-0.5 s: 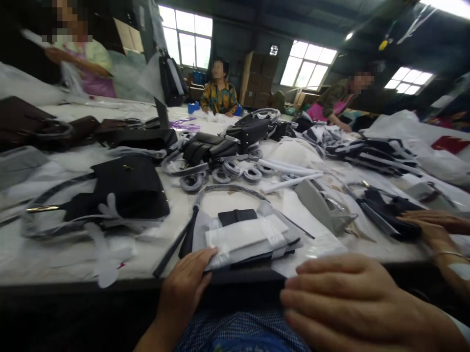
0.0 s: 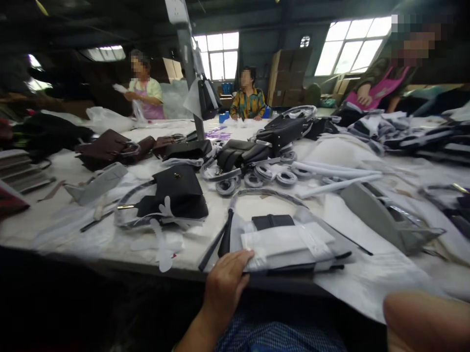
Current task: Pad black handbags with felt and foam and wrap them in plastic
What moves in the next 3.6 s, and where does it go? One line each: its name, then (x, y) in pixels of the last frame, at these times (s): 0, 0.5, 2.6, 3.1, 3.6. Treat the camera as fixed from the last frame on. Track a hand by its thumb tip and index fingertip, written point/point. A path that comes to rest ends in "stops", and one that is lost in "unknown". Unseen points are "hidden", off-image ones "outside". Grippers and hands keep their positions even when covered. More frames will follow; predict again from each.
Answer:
black handbag wrapped in white padding: (279, 240) (279, 240) (269, 244) (260, 232) (261, 239)

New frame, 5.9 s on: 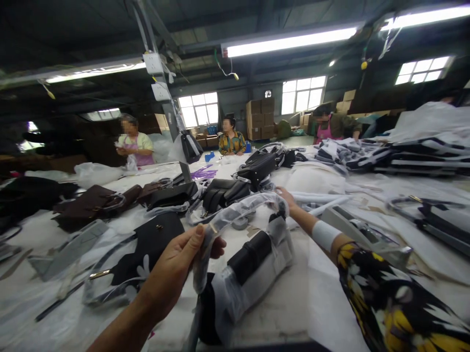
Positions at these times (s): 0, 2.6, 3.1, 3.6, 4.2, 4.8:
black handbag wrapped in white padding: (246, 266) hidden hidden (260, 266) (254, 270) (256, 273)
white foam pad: hidden (466, 238) outside outside stops
narrow paper strip: hidden hidden (429, 262) (401, 226) (312, 244) (307, 217)

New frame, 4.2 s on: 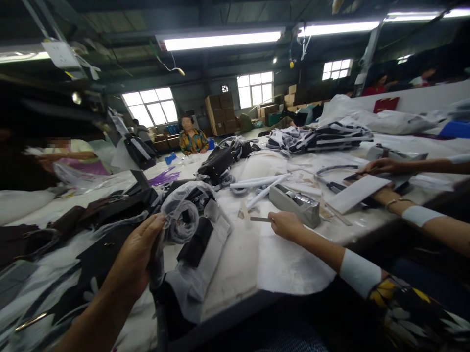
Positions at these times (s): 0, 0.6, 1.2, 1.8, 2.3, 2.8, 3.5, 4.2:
black handbag wrapped in white padding: (196, 252) (196, 254) (192, 265) (187, 275) (178, 288) (189, 278) (189, 279) (199, 271)
narrow paper strip: (261, 219) (246, 198) (196, 224) (185, 223) (178, 225) (190, 217) (179, 225) (185, 234)
left hand: (174, 214)/(176, 219) (173, 215)/(178, 214) (184, 222)/(190, 212) (184, 230)/(185, 212) (179, 228)/(185, 209) (190, 232)/(183, 214) (184, 230)/(186, 227) (178, 250)/(182, 228)
right hand: (274, 224)/(271, 224) (253, 202)/(252, 210) (196, 228)/(193, 231) (186, 221)/(180, 227) (203, 218)/(194, 225) (195, 224)/(187, 224) (191, 228)/(191, 233) (180, 238)/(184, 243)

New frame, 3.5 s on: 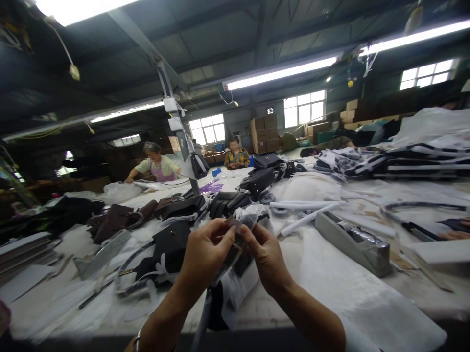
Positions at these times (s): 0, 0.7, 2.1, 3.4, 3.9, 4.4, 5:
black handbag wrapped in white padding: (239, 269) (246, 265) (247, 259) (241, 263) (237, 266) (238, 268) (244, 262)
piece of clear tape: hidden hidden hidden (259, 243) (238, 235) stops
left hand: (239, 229)/(238, 228) (232, 244)/(237, 227) (235, 228)/(225, 223) (233, 231)/(229, 226) (235, 238)/(230, 232) (237, 239)/(230, 231) (236, 238)/(227, 229)
right hand: (243, 229)/(241, 234) (235, 234)/(235, 241) (362, 226)/(366, 232) (267, 242)/(263, 244) (237, 236)/(240, 247) (247, 239)/(239, 242) (252, 243)/(237, 237)

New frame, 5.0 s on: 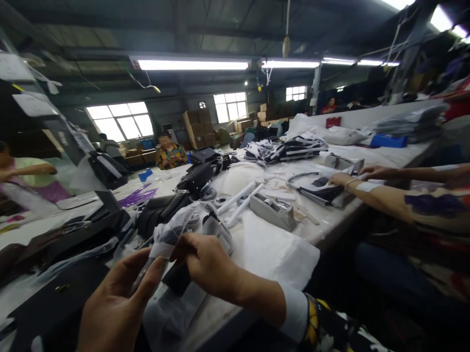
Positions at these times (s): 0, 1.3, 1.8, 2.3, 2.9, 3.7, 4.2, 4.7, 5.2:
black handbag wrapped in white padding: (184, 279) hidden hidden (183, 268) stops
brown hang tag with string: hidden (299, 214) (299, 214) (276, 196) (221, 262) (240, 243) (247, 252) (230, 297) (223, 316)
right hand: (187, 255)/(165, 258) (301, 210)/(290, 209) (303, 201)/(299, 201) (270, 182)/(269, 189) (221, 252)/(215, 233) (240, 240)/(235, 226) (244, 243)/(237, 238) (225, 290)/(211, 275) (219, 308)/(206, 289)

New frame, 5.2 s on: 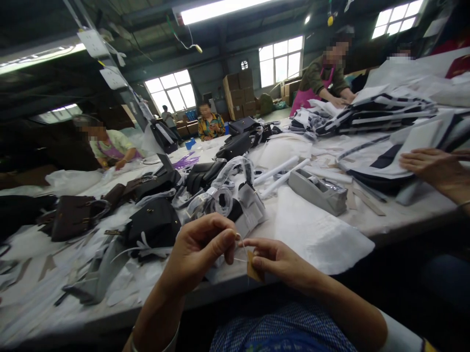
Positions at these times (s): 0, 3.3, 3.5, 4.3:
brown hang tag with string: (255, 266) (165, 251) (177, 243) (211, 269)
left hand: (236, 230)/(236, 242) (170, 259)/(169, 224) (172, 249)/(163, 226) (222, 287)/(233, 277)

